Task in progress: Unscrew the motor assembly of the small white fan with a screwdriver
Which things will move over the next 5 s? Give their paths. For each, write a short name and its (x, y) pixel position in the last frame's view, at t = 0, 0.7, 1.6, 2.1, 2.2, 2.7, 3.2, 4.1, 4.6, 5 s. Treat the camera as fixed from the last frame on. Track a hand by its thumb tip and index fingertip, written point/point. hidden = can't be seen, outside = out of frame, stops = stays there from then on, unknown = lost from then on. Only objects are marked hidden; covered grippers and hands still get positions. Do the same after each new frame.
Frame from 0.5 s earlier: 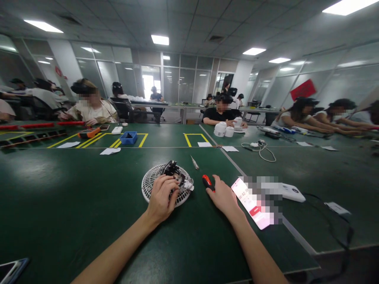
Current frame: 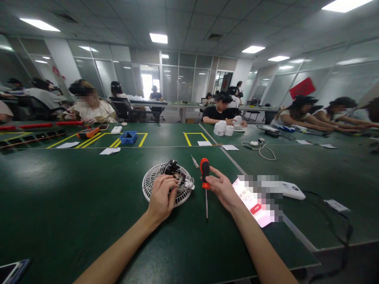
small white fan with black motor: (168, 184) (168, 184) (167, 184) (167, 183) (167, 183) (167, 184) (167, 184) (167, 184) (165, 191) (164, 191)
red and black screwdriver: (205, 184) (207, 176) stops
left hand: (174, 187)/(178, 186) (171, 184)/(174, 184) (173, 184)/(176, 183) (173, 184)/(176, 183) (174, 184)/(176, 183) (175, 184)/(178, 182) (173, 182)/(175, 180) (175, 178)/(166, 162) (171, 178)/(167, 168) (173, 178)/(166, 169)
right hand: (205, 177)/(206, 167) (211, 173)/(213, 171) (212, 171)/(216, 170) (212, 170)/(216, 171) (212, 170)/(216, 171) (213, 170)/(217, 171) (211, 173)/(213, 169) (215, 169)/(219, 173) stops

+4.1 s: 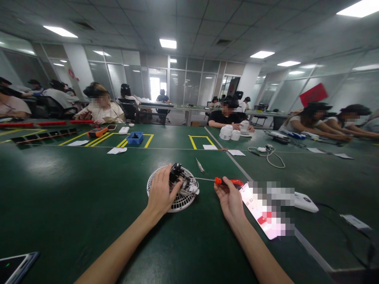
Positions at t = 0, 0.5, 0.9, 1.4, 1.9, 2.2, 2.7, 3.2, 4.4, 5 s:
small white fan with black motor: (172, 187) (170, 194) (169, 194) (170, 194) (169, 196) stops
left hand: (180, 182)/(173, 164) (176, 181)/(173, 171) (178, 181)/(172, 172) (178, 181)/(172, 172) (179, 182)/(171, 173) (180, 182)/(172, 168) (181, 182)/(171, 167) (181, 182)/(172, 170) stops

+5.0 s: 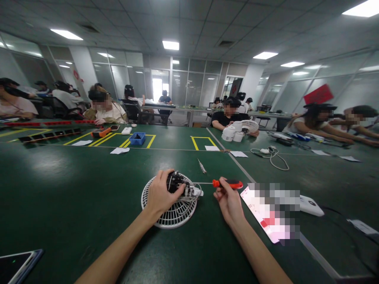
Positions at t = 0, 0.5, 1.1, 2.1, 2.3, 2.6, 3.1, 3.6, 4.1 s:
right hand: (219, 178)/(222, 179) (220, 178)/(222, 179) (220, 178)/(222, 182) (219, 178)/(223, 183) (219, 177)/(222, 184) (220, 176)/(226, 188) (221, 175)/(228, 190) (221, 176)/(224, 187) (219, 177)/(219, 182)

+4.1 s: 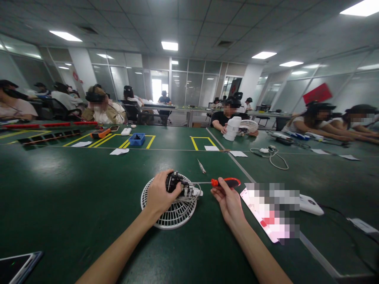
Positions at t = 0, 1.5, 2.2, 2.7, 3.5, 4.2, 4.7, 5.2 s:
right hand: (218, 177)/(218, 182) (216, 179)/(219, 180) (214, 180)/(218, 177) (213, 184)/(220, 177) (214, 181)/(219, 178) (215, 180)/(218, 179) (214, 183)/(219, 178) (215, 178)/(217, 181)

